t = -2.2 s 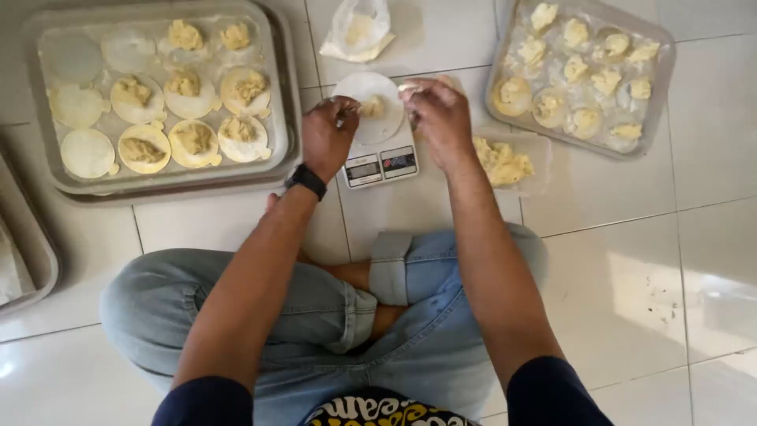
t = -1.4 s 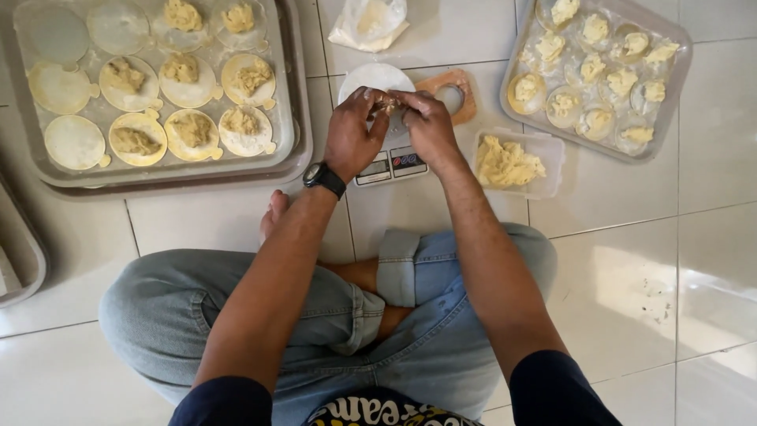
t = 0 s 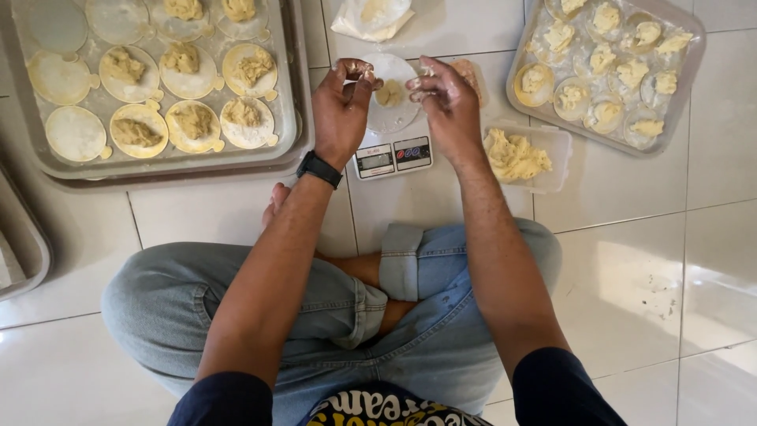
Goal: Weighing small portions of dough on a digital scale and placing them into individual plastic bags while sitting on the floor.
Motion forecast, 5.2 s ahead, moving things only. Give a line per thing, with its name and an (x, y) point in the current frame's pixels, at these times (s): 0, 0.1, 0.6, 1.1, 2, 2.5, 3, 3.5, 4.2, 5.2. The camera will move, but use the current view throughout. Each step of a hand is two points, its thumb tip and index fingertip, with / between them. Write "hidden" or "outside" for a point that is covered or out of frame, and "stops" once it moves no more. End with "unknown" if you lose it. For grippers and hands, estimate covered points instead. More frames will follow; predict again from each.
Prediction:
small yellow dough portion: (389, 93) (389, 93) (389, 93) (375, 86) (391, 78) (216, 31) (93, 11) (119, 16) outside outside
left hand: (367, 85)/(369, 73) (368, 80)/(368, 70) (365, 80)/(367, 65) (301, 67)/(302, 59) (254, 39)/(255, 27) (230, 22)/outside outside outside outside (246, 37)/(244, 15)
right hand: (425, 101)/(423, 59) (429, 95)/(431, 56) (439, 98)/(441, 54) (372, 102)/(397, 48) (414, 76)/(433, 44) (265, 1)/(250, 2) (113, 3)/outside (150, 10)/outside (141, 10)/outside (515, 124)/(517, 92)

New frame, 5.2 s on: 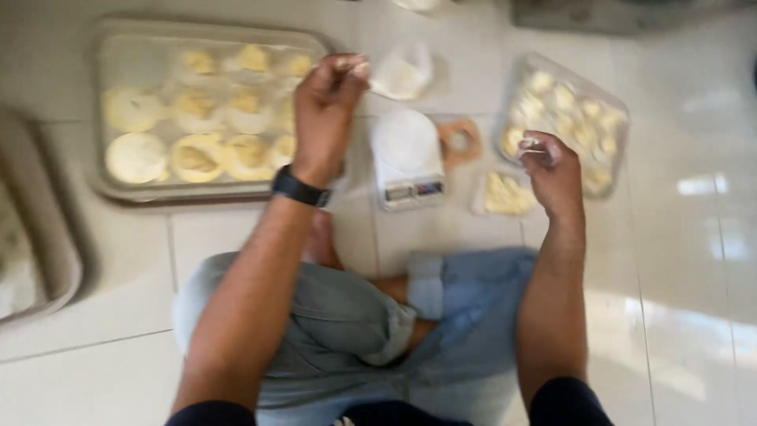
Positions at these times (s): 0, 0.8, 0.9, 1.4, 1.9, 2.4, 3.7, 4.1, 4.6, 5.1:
sticky yellow dough lump: hidden hidden hidden (530, 193) (534, 196) (544, 193) (574, 177) (486, 166) (433, 165) (433, 134)
left hand: (363, 76)/(366, 61) (526, 193)/(533, 183) (532, 198)/(539, 184) (530, 211)/(537, 189) (530, 213)/(536, 187) (531, 204)/(535, 191) (542, 200)/(546, 170) (486, 179)/(476, 176) (432, 173)/(428, 168) (443, 142)/(432, 131)
right hand: (527, 160)/(527, 137) (520, 201)/(526, 186) (519, 200)/(526, 186) (538, 198)/(535, 192) (544, 192)/(543, 187) (557, 189)/(555, 183) (588, 174)/(593, 169) (489, 169)/(495, 159) (496, 140)/(498, 134) (450, 152)/(449, 144)

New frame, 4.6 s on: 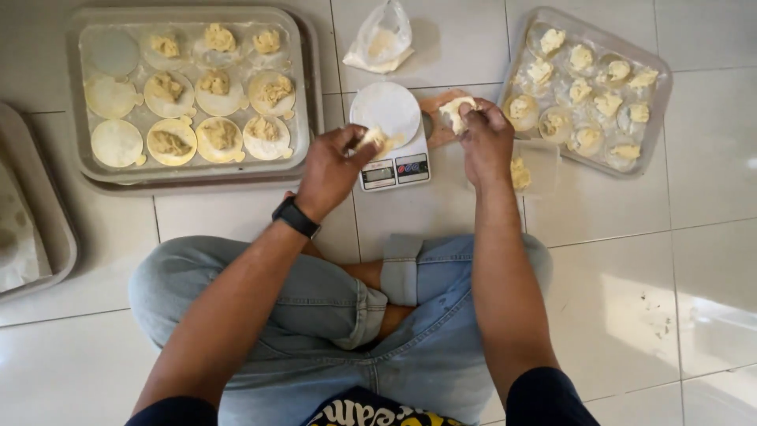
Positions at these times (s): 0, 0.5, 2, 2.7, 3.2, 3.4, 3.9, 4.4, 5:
sticky yellow dough lump: (375, 141) (377, 106) (375, 111) (373, 109) (382, 109) (378, 103) (379, 108) (363, 96) (349, 88)
left hand: (374, 149)/(371, 145) (381, 115)/(372, 103) (381, 118)/(359, 105) (377, 110)/(354, 105) (389, 110)/(365, 102) (383, 104)/(361, 100) (388, 107)/(368, 99) (371, 99)/(351, 100) (357, 91)/(337, 99)
right hand: (465, 107)/(470, 100) (404, 125)/(405, 115) (400, 123)/(413, 103) (414, 129)/(407, 111) (414, 123)/(412, 112) (443, 106)/(437, 89) (406, 121)/(404, 109) (412, 108)/(414, 102) (420, 112)/(404, 103)

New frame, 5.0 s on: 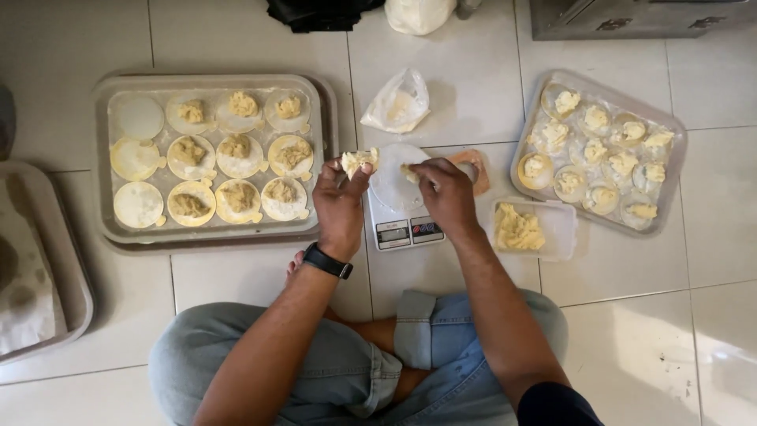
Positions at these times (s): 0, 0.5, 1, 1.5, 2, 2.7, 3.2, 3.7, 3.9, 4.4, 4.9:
sticky yellow dough lump: (357, 161) (361, 163) (357, 165) (360, 162) (376, 166) (382, 166) (381, 169) (339, 151) (348, 154) (355, 156) (358, 156)
small yellow dough portion: (409, 173) (401, 171) (389, 172) (385, 170) hidden hidden hidden (380, 171) stops
left hand: (366, 164)/(345, 171) (370, 167)/(352, 168) (365, 164)/(347, 168) (368, 160)/(350, 163) (376, 166)/(365, 169) (383, 171)/(369, 169) (387, 175)/(373, 170) (347, 153)/(331, 152) (358, 156)/(342, 152) (363, 156)/(349, 154) (366, 158)/(352, 156)
right hand: (425, 175)/(409, 168) (410, 181)/(409, 161) (390, 185)/(386, 160) (384, 183)/(383, 159) (392, 181)/(389, 160) (411, 173)/(407, 143) (416, 166)/(416, 157) (455, 147)/(455, 134) (430, 171)/(416, 145) (395, 178)/(402, 147) (403, 175)/(403, 156)

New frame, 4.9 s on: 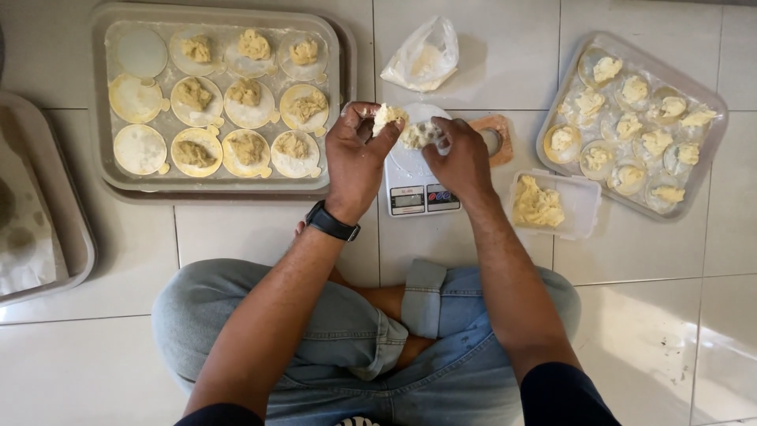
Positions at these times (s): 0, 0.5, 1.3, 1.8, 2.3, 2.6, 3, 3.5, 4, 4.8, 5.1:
sticky yellow dough lump: (389, 118) (391, 119) (395, 122) (405, 134) (408, 133) (408, 132) (401, 125) (395, 115) (416, 126) (394, 116) (356, 96)
left hand: (398, 121)/(383, 117) (399, 124)/(384, 119) (403, 126)/(389, 121) (411, 135)/(396, 132) (414, 136)/(399, 132) (417, 135)/(401, 131) (407, 124)/(388, 124) (401, 116)/(379, 116) (421, 129)/(409, 124) (403, 112)/(385, 114) (361, 99)/(349, 89)
right hand: (430, 143)/(432, 122) (434, 137)/(432, 118) (430, 140)/(423, 131) (431, 141)/(424, 133) (426, 152)/(424, 146) (468, 137)/(459, 116) (438, 157)/(433, 133) (484, 130)/(477, 108) (425, 146)/(425, 120) (439, 151)/(441, 139) (459, 143)/(458, 120)

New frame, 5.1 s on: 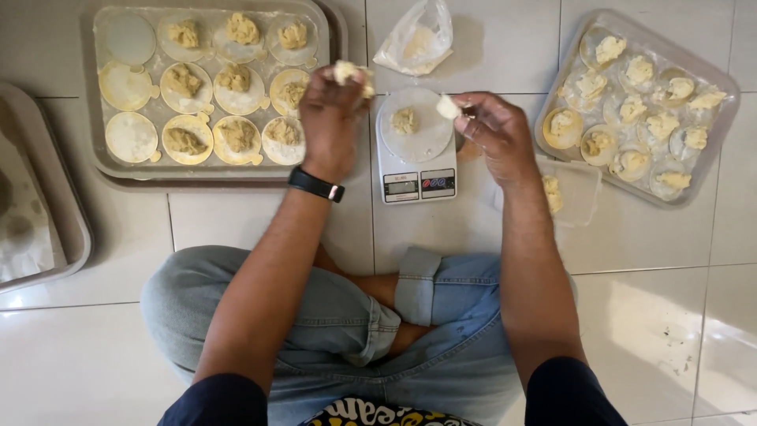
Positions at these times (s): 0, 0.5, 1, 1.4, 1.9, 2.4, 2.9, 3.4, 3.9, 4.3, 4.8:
sticky yellow dough lump: (351, 77) (393, 98) (400, 107) (398, 104) (401, 107) (399, 105) (389, 97) (371, 118) (349, 194) (333, 227) (340, 218)
left hand: (357, 80)/(345, 70) (404, 99)/(390, 99) (412, 111)/(402, 106) (412, 110)/(400, 105) (413, 110)/(402, 103) (412, 110)/(399, 103) (400, 106)/(388, 95) (382, 125)/(362, 112) (369, 203)/(346, 194) (350, 240)/(332, 226) (347, 227)/(338, 217)
right hand: (459, 126)/(458, 101) (428, 124)/(415, 109) (419, 120)/(427, 116) (438, 120)/(426, 107) (419, 128)/(417, 123) (442, 119)/(432, 110) (451, 117)/(444, 103) (443, 140)/(441, 127) (418, 175)/(410, 155) (373, 247)/(362, 211) (578, 206)/(584, 178)

